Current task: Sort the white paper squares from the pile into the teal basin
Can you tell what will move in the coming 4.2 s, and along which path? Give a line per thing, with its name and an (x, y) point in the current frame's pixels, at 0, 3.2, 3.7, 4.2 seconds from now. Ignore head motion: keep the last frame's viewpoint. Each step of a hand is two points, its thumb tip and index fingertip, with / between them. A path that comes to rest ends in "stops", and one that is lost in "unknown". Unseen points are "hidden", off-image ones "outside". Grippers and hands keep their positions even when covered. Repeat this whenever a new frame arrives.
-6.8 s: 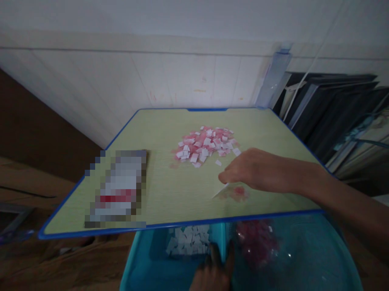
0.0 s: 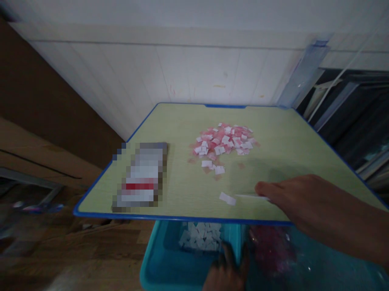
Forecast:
white plastic scraper: (253, 196) (227, 179) (276, 198) (310, 218)
pink square: hidden (226, 190) (263, 212) hidden
right hand: (277, 204)/(251, 200) (238, 169)/(239, 180) (285, 191)/(285, 202) (328, 225)/(331, 239)

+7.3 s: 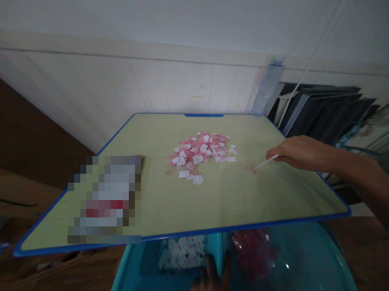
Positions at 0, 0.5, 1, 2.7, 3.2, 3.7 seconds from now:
white plastic scraper: (266, 162) (257, 170) (274, 201) (251, 164) (232, 180) (233, 190)
pair of pink squares: (251, 170) (252, 177) (271, 211) hidden hidden hidden
white paper square: (232, 159) (232, 159) (232, 159) (226, 169) (209, 197) (204, 206)
right hand: (273, 156)/(271, 163) (267, 167)/(262, 174) (286, 195)/(282, 205) (252, 166)/(247, 172) (246, 176)/(233, 178) (223, 184)/(209, 175)

